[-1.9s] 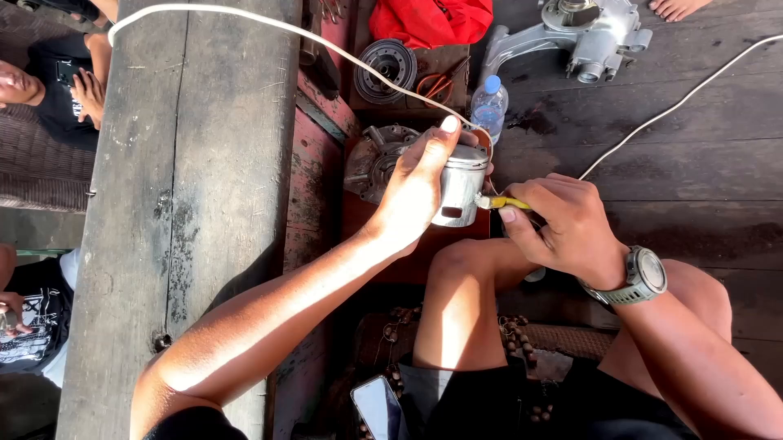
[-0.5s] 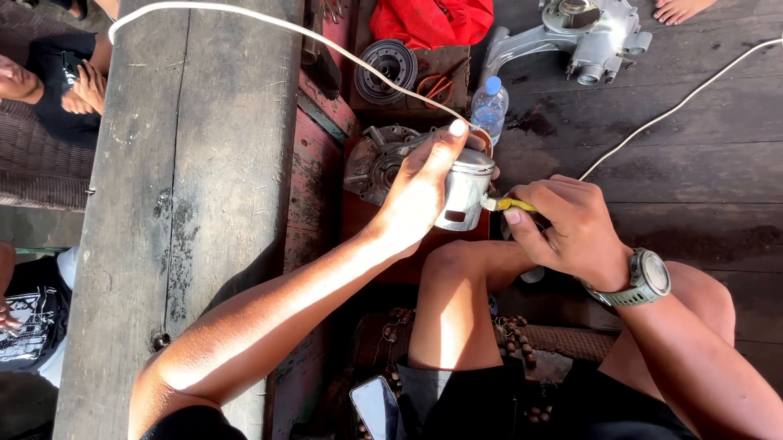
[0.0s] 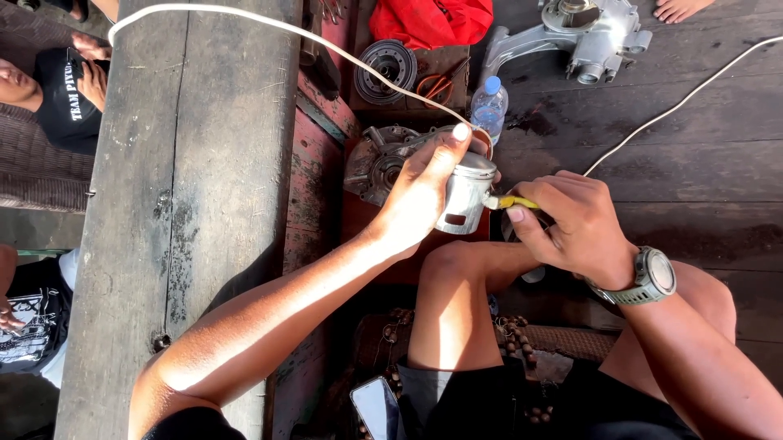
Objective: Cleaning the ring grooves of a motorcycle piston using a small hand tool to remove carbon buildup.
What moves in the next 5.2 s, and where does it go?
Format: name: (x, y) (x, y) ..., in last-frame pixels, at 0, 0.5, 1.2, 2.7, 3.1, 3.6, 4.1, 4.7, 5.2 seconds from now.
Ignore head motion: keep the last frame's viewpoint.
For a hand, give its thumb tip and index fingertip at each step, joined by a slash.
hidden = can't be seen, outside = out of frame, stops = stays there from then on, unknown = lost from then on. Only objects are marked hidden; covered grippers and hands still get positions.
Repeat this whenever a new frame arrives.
small yellow-handled brush: (510, 202) (510, 202) (512, 195) (514, 198) (506, 198) (510, 197) (501, 207) (491, 213) (506, 199)
left hand: (472, 131)/(495, 152) (469, 130)/(493, 150) (464, 130)/(483, 153) (459, 125)/(485, 147) (456, 122)/(481, 145) (470, 131)/(494, 155) (468, 130)/(490, 152) (467, 124)/(499, 148) (465, 132)/(490, 151)
right hand: (516, 204)/(514, 200) (513, 208)/(512, 202) (512, 202)/(519, 198) (512, 210)/(516, 188) (514, 207)/(513, 190) (514, 205)/(512, 185) (506, 212)/(501, 192) (499, 218)/(494, 202) (517, 207)/(509, 185)

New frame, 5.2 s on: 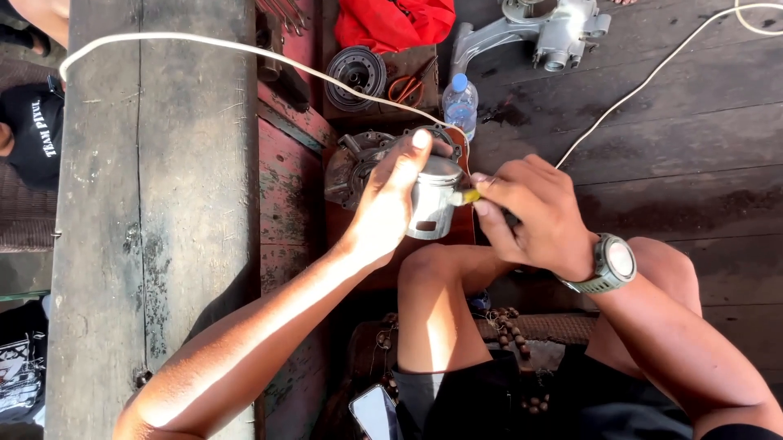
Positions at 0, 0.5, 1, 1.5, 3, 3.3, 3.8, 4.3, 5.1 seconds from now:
small yellow-handled brush: (472, 197) (465, 212) (469, 206) (467, 207) (465, 213) (462, 216) (472, 201) (465, 214) (464, 214)
left hand: (423, 135)/(452, 151) (425, 133)/(458, 152) (429, 136)/(459, 155) (426, 136)/(459, 154) (429, 137)/(459, 153) (427, 133)/(458, 149) (435, 142)/(464, 157) stops
right hand: (483, 203)/(474, 182) (472, 219)/(460, 197) (480, 211)/(466, 193) (478, 213)/(466, 192) (475, 217)/(462, 196) (474, 219)/(461, 198) (483, 207)/(471, 186) (474, 218)/(463, 199) (475, 217)/(462, 198)

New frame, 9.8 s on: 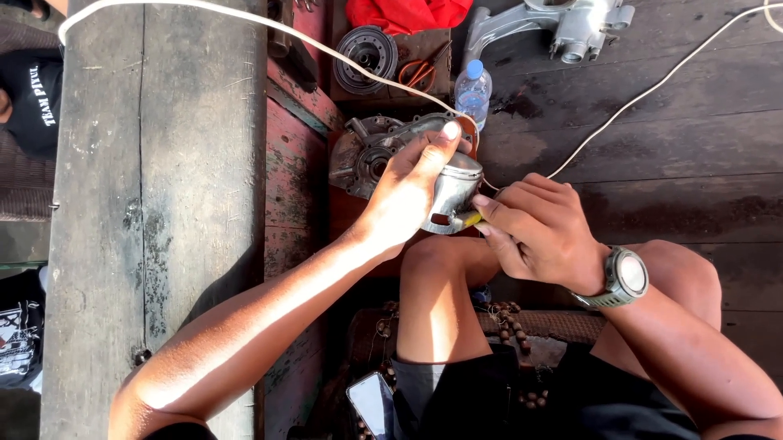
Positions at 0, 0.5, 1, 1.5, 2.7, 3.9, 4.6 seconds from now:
small yellow-handled brush: (473, 220) (485, 203) (486, 200) (472, 221) stops
right hand: (486, 222)/(476, 204) (494, 210)/(483, 188) (495, 207)/(487, 186) (484, 225)/(473, 205) stops

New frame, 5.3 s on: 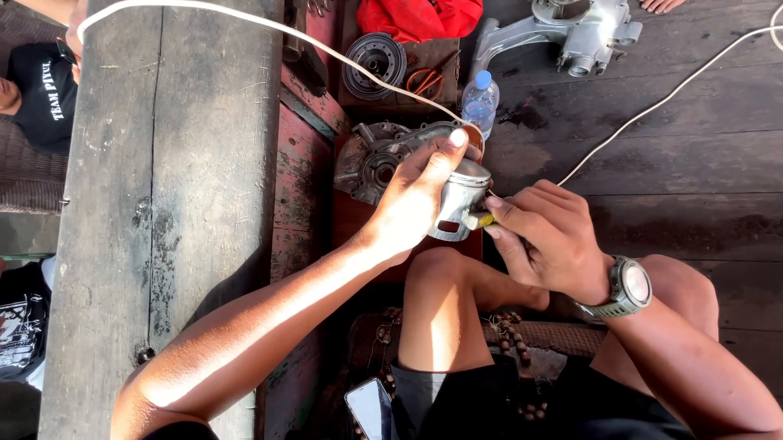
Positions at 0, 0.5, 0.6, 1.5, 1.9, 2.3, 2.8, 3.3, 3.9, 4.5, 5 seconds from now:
silver motorcycle piston: (460, 200) (460, 200) (461, 200) (462, 205) (459, 201) (457, 198) (453, 199) (446, 190) (436, 165) (432, 152) (438, 168)
small yellow-handled brush: (487, 219) (479, 225) (489, 213) (486, 228) (481, 222) (480, 221) (477, 219) (471, 205) (454, 169) (458, 157) (486, 182)
left hand: (468, 139)/(486, 159) (464, 137)/(480, 157) (466, 138)/(483, 159) (472, 145)/(488, 164) (469, 136)/(488, 159) (469, 138)/(488, 159) (472, 135)/(494, 158) (455, 123)/(473, 147) (428, 95)/(452, 121) (423, 86)/(447, 105) (432, 94)/(472, 113)
right hand: (495, 226)/(490, 206) (488, 228)/(480, 207) (498, 219)/(490, 197) (496, 232)/(487, 214) (490, 228)/(483, 208) (490, 225)/(480, 207) (485, 225)/(478, 206) (483, 216)/(470, 196) (477, 171)/(486, 181) (475, 166)/(475, 172) (481, 182)/(480, 195)

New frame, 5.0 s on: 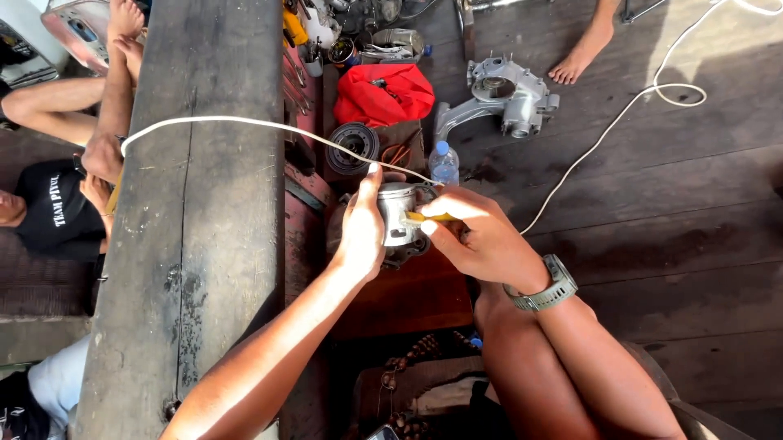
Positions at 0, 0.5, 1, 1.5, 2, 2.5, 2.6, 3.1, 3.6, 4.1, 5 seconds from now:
silver motorcycle piston: (398, 215) (400, 222) (405, 226) (410, 230) stops
small yellow-handled brush: (431, 218) (438, 224) (447, 222) (445, 228) (448, 223) (448, 220) (445, 230) (448, 224) stops
left hand: (383, 164)/(415, 173) (385, 173)/(415, 183) (390, 178)/(419, 188) (395, 181)/(421, 191) (393, 182)/(420, 192) (394, 182)/(421, 193) stops
right hand: (426, 218)/(428, 228) (432, 229)/(425, 225) (441, 228)/(437, 219) (442, 236)/(440, 225) (447, 230)/(443, 220) (449, 224)/(448, 217) (440, 236)/(436, 228) (446, 230)/(443, 222) stops

